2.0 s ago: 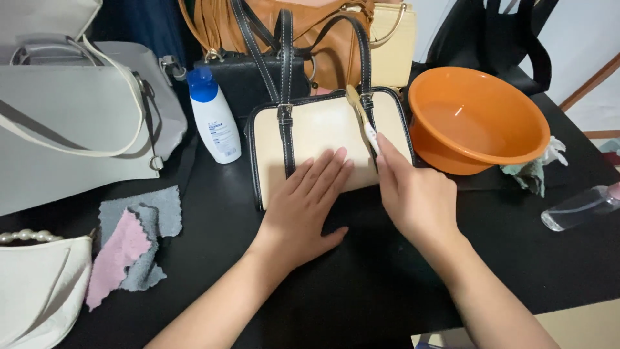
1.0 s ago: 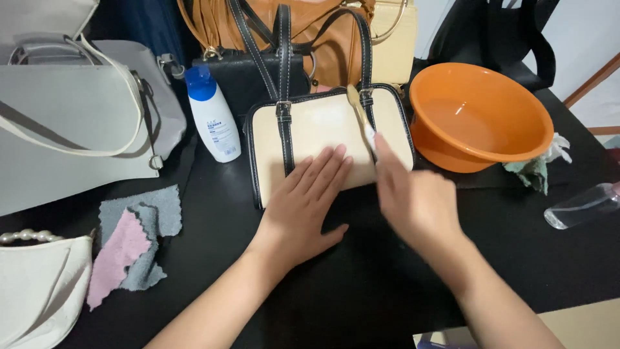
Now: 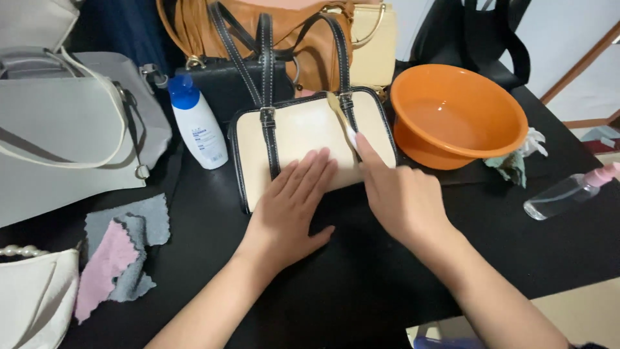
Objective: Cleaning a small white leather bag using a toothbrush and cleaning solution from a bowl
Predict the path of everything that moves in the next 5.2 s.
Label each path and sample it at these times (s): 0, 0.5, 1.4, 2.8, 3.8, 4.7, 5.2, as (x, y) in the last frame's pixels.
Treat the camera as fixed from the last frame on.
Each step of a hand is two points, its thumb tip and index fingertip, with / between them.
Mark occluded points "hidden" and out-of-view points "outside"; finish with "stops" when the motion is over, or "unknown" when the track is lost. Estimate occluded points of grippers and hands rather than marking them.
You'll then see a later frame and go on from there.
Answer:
toothbrush with white grip: (350, 133) (348, 134) (347, 153) (339, 174) (330, 121) (322, 128) (338, 117)
left hand: (334, 226)/(336, 162) (333, 228)/(335, 163) (330, 229)/(336, 164) (257, 150)/(231, 118) (248, 150)/(231, 121) stops
right hand: (370, 179)/(363, 141) (370, 183)/(360, 144) (371, 194)/(360, 157) (377, 189)/(354, 169) (369, 137)/(342, 124) (367, 140)/(343, 125) (378, 131)/(356, 120)

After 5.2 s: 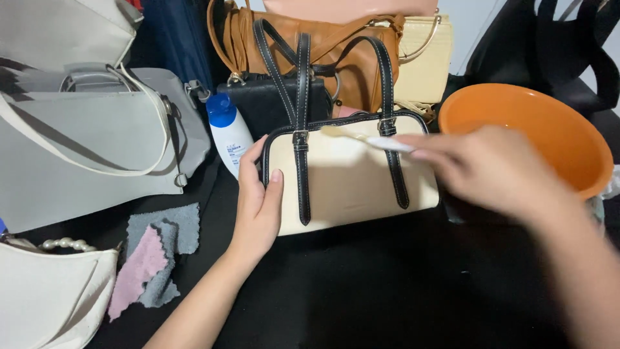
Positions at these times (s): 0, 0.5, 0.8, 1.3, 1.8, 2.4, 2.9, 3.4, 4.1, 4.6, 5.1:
toothbrush with white grip: (374, 142) (373, 147) (359, 154) (348, 174) (348, 176) (353, 176) (348, 182) (360, 152) (343, 167) (346, 163) (350, 194)
left hand: (275, 174)/(265, 139) (276, 174)/(266, 140) (276, 174)/(264, 140) (276, 176)/(264, 141) (276, 175)/(264, 141) (276, 174)/(263, 140) (276, 173)/(263, 140) (274, 173)/(261, 139) (274, 172)/(261, 138) (282, 174)/(259, 136) (309, 192)/(298, 184)
right hand: (418, 160)/(394, 145) (418, 169)/(394, 150) (406, 172)/(384, 152) (405, 222)/(371, 177) (395, 217)/(369, 171) (393, 220)/(377, 181) (399, 225)/(371, 181) (388, 183)/(370, 150) (390, 206)/(351, 169) (377, 192)/(356, 161) (384, 192)/(360, 199)

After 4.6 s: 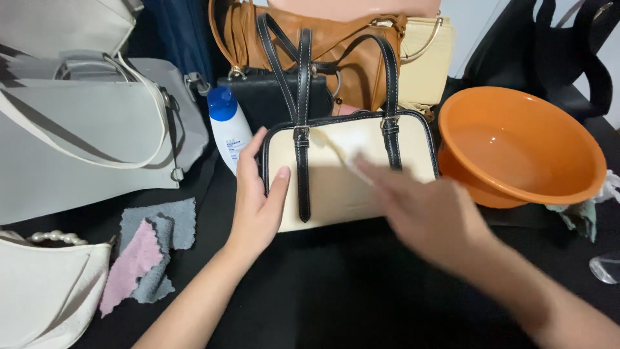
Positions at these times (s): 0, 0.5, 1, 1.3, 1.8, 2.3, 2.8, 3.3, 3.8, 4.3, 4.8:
toothbrush with white grip: (349, 163) (352, 194) (362, 191) (362, 194) (388, 188) (361, 157) (386, 154) (396, 149) (409, 149) (373, 143) (362, 152)
left hand: (285, 171)/(262, 133) (311, 191)/(300, 183) (308, 187)/(308, 183) (313, 191)/(308, 183) (314, 191)/(304, 167) (281, 172)/(262, 134) stops
right hand: (379, 193)/(359, 161) (386, 193)/(362, 199) (399, 190)/(375, 200) (399, 195)/(374, 203) (401, 199)/(373, 180) (394, 179)/(365, 153) (420, 164)/(388, 155) (430, 165)/(399, 161) (440, 157)/(410, 173) (408, 175)/(375, 148) (399, 180)/(370, 145)

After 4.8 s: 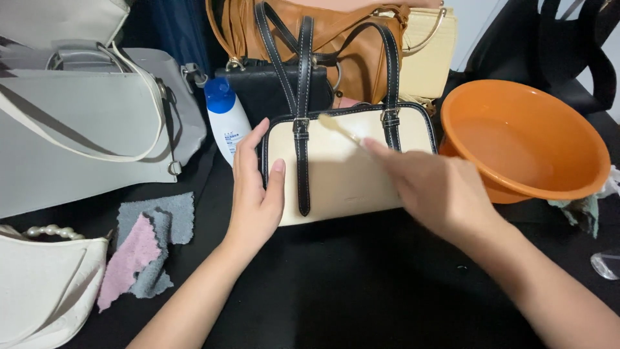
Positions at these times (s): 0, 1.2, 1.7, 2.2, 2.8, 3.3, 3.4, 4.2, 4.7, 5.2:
toothbrush with white grip: (361, 143) (376, 169) (370, 151) (374, 173) (373, 167) (375, 182) (383, 186) (378, 164) (394, 139) (398, 177)
right hand: (398, 172)/(369, 137) (405, 185)/(368, 161) (401, 179)/(368, 152) (405, 194)/(368, 177) (407, 185)/(362, 164) (407, 193)/(363, 167) (409, 199)/(364, 184) (414, 185)/(372, 167) (426, 162)/(389, 143) (417, 193)/(393, 186)

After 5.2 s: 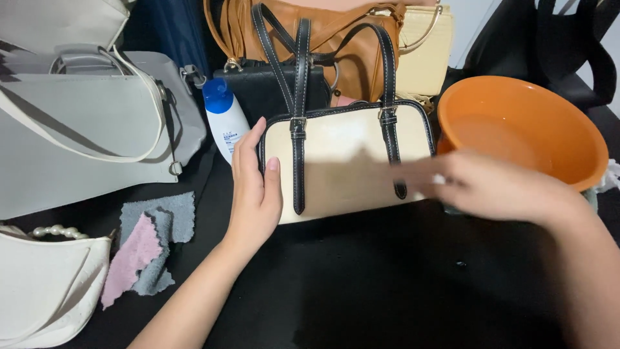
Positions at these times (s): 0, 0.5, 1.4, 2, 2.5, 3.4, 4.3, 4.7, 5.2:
toothbrush with white grip: (397, 174) (373, 161) (399, 207) (354, 168) (337, 177) (331, 207) (327, 198) (326, 160) (325, 170)
left hand: (272, 159)/(262, 123) (272, 160)/(262, 123) (303, 184)/(262, 122) (308, 177)/(288, 131) (257, 156)/(275, 124) (260, 149)/(272, 122) (258, 147)/(274, 124) (257, 146)/(273, 122) (256, 146)/(264, 112)
right hand: (416, 190)/(392, 184) (415, 189)/(372, 169) (432, 213)/(386, 210) (384, 183)/(362, 169) (369, 194)/(334, 178) (362, 202)/(355, 203) (356, 196)/(341, 192) (359, 179)/(344, 162) (356, 186)/(339, 172)

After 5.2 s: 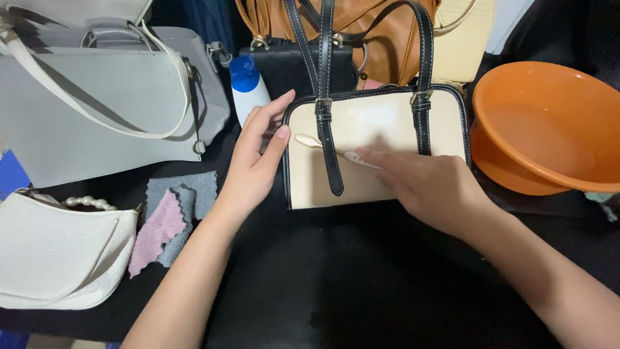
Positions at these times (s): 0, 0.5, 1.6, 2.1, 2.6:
toothbrush with white grip: (351, 155) (354, 201) (363, 184) stops
right hand: (383, 174)/(365, 158) (385, 197)/(366, 193) (401, 188)/(369, 175) (399, 187)/(369, 175) (395, 186)/(374, 179)

